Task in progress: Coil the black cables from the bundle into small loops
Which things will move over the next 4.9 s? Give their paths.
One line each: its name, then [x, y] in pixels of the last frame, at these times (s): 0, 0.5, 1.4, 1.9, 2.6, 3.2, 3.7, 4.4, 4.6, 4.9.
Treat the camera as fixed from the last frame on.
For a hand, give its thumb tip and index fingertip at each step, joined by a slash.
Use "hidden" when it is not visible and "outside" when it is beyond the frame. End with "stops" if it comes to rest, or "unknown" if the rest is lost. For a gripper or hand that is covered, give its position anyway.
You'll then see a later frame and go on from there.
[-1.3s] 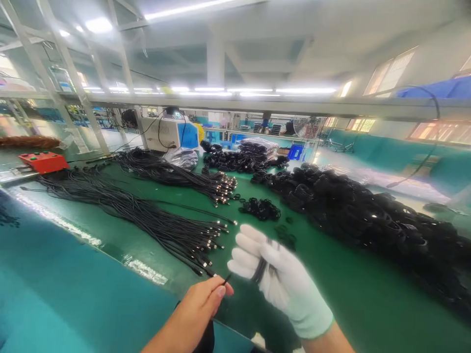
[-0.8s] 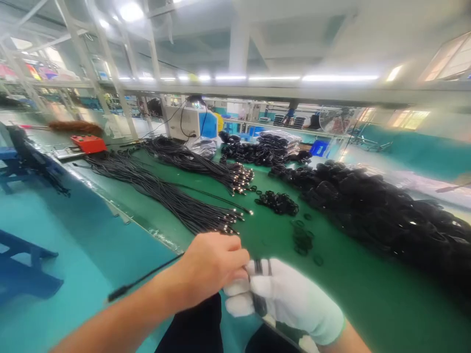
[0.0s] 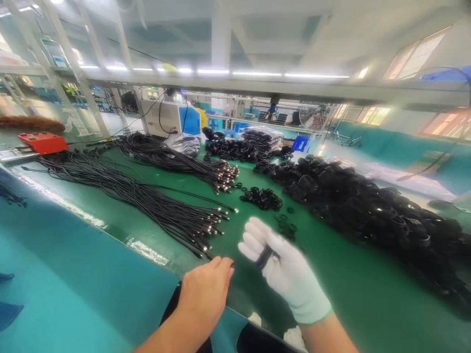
black cable: [263, 258] [249, 263] [244, 285] [173, 274] [226, 284] [231, 256] [239, 251] [244, 244] [244, 244] [252, 234]
left hand: [225, 267]/[230, 270] [244, 259]/[236, 257] [237, 256]/[239, 257] [161, 278]/[169, 267] [212, 259]/[219, 254] [224, 251]/[228, 249] [233, 244]/[252, 239] [232, 230]/[250, 231] [235, 227]/[252, 231] [244, 222]/[255, 218]
right hand: [268, 232]/[257, 222] [246, 249]/[232, 244] unknown

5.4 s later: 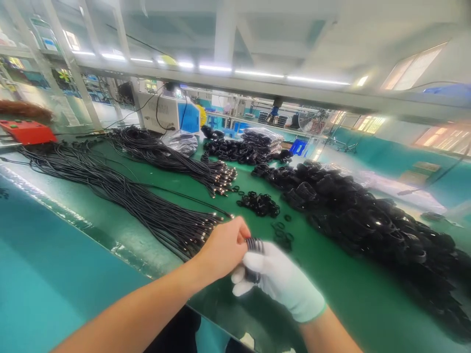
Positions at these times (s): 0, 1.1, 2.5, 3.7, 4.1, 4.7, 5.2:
black cable: [253, 259] [315, 236] [265, 249] [270, 248] [263, 244] [261, 242] [256, 242]
small black elastic band: hidden [272, 227] [261, 259] [270, 246] hidden hidden hidden
left hand: [246, 244]/[249, 240] [273, 231]/[270, 232] [261, 271]/[273, 243] [270, 235]/[279, 228] [264, 225]/[269, 223] [262, 244]/[256, 246] [244, 238]/[258, 232]
right hand: [248, 257]/[236, 255] [311, 223]/[302, 220] [253, 267]/[250, 235] [282, 238]/[260, 242] [266, 244]/[255, 233] [258, 251]/[251, 237] [254, 256]/[249, 234]

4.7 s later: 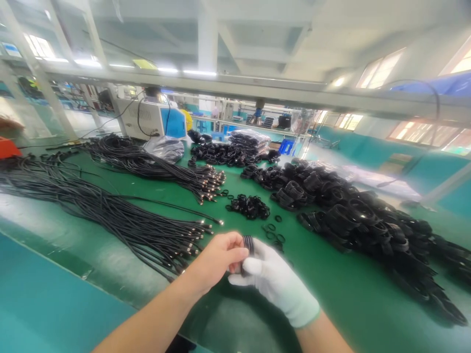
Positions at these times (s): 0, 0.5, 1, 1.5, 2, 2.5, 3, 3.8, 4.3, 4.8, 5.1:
black cable: [248, 251] [243, 251] [250, 255] [243, 254] [240, 252] [250, 247] [309, 245] [308, 214] hidden hidden hidden
left hand: [248, 254]/[243, 256] [231, 248]/[245, 239] [239, 242]/[250, 228] [234, 236]/[242, 228] [234, 243]/[246, 239] [235, 240]/[245, 230] [235, 236]/[237, 233] [237, 244]/[238, 251] [231, 250]/[236, 252] [199, 234]/[201, 233] [77, 232]/[84, 232]
right hand: [244, 262]/[238, 246] [240, 268]/[236, 243] [257, 247]/[238, 250] [246, 256]/[238, 242] [235, 262]/[230, 245] [250, 251]/[244, 236] [332, 241]/[324, 227] [310, 220]/[317, 200] [298, 179]/[305, 179] [226, 221]/[224, 214] [186, 226]/[184, 219]

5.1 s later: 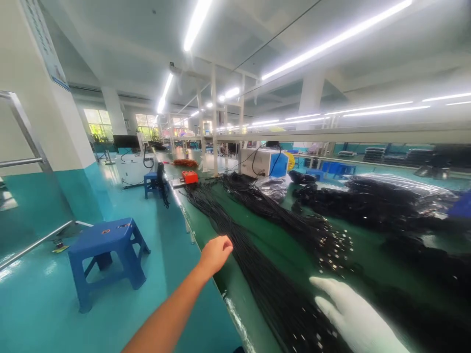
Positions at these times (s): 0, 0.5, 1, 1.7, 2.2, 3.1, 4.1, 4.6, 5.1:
left hand: [230, 247]/[231, 248] [213, 226]/[218, 227] [215, 215]/[218, 217] [217, 214]/[218, 211] [232, 216]/[235, 217] [242, 241]/[248, 241] [239, 236]/[244, 235] [238, 233]/[241, 235] [232, 255]/[235, 256]
right hand: [321, 296]/[312, 281] [255, 238]/[254, 239] [259, 233]/[259, 236] [250, 229]/[253, 227] [268, 241]/[269, 240] [295, 253]/[294, 259] [298, 275]/[295, 279] [273, 257]/[273, 263] [288, 269]/[286, 271]

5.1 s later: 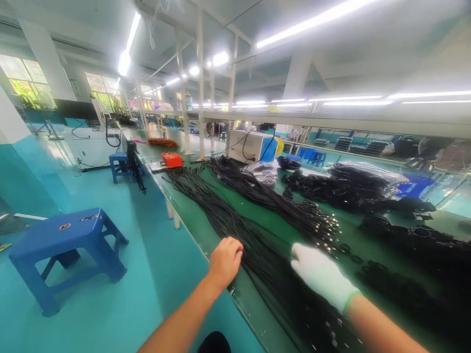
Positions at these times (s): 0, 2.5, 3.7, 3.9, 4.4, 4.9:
left hand: [239, 250]/[242, 251] outside outside outside outside outside

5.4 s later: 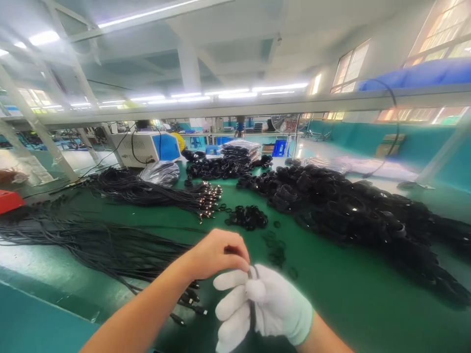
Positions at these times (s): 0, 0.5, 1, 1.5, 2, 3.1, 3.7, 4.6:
black cable: [252, 302] [260, 264] [253, 279] [243, 292] [243, 279] [236, 304] stops
left hand: [249, 261]/[248, 262] [237, 288]/[236, 301] [232, 256]/[237, 262] [237, 287]/[233, 284] unknown
right hand: [255, 286]/[225, 284] [257, 246]/[246, 240] [255, 264]/[239, 261] [237, 281]/[228, 278] [245, 257]/[233, 248] [229, 291]/[218, 291] unknown

